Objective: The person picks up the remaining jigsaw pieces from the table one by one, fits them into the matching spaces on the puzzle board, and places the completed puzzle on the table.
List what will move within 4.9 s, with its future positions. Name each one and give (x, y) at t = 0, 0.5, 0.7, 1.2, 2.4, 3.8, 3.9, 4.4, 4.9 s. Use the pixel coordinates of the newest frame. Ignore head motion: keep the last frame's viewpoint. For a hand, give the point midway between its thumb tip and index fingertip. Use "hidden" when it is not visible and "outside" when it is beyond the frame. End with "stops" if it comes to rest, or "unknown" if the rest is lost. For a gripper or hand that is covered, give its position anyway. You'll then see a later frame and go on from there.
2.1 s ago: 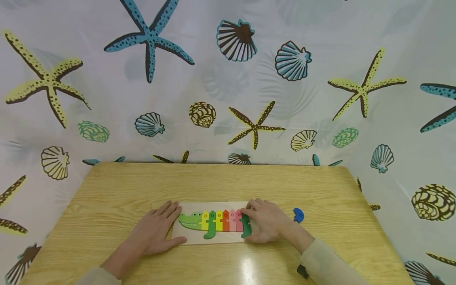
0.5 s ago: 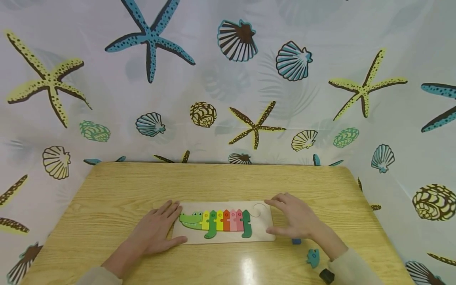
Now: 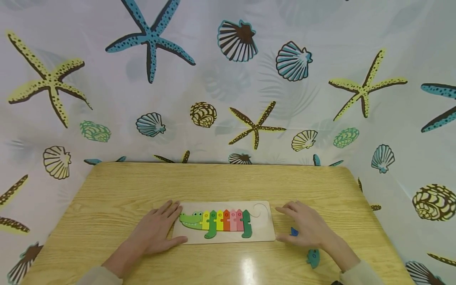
blue notched puzzle piece: (294, 234) (294, 234) (294, 234) (294, 234) (294, 236) (281, 228) (280, 228) (274, 225) (269, 223)
right hand: (259, 214) (265, 220) (267, 221) (271, 224) (272, 227) (261, 220) (260, 219) (255, 217) (250, 215)

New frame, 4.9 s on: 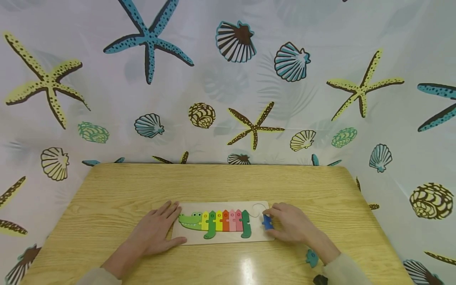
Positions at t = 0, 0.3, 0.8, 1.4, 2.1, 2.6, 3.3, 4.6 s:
blue notched puzzle piece: (268, 222) (264, 222) (260, 224) (256, 222) stops
right hand: (249, 215) (246, 215) (242, 216) (239, 215) (236, 215) stops

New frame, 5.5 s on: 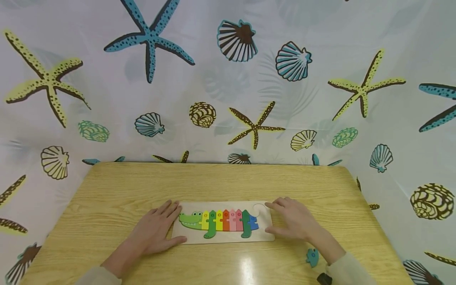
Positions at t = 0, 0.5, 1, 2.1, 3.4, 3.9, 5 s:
right hand: (250, 209) (257, 215) (266, 219) (279, 235) (285, 247) (286, 247) (284, 243)

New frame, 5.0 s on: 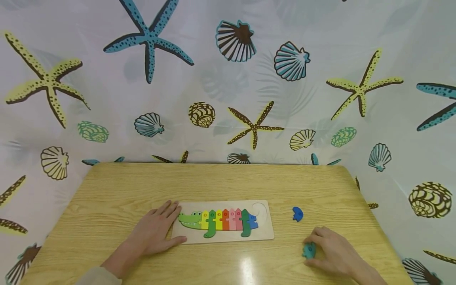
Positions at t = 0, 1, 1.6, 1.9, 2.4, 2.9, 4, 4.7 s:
teal puzzle piece: (309, 250) (294, 242) (286, 237) (283, 234) (276, 230) (271, 228) (263, 220) (261, 220)
right hand: (283, 242) (271, 234) (265, 229) (262, 226) (256, 223) (251, 220) (243, 214) (242, 213)

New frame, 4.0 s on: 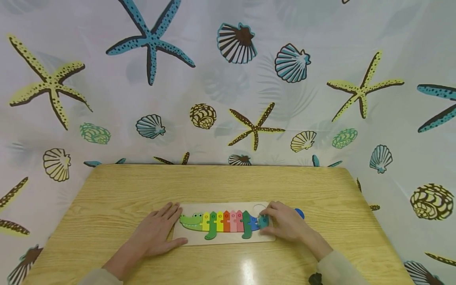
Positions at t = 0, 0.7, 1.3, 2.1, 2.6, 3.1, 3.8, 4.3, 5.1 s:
right hand: (244, 216) (243, 215) (243, 215) (243, 215) (245, 213) (250, 211) (261, 208) (267, 208) (273, 208)

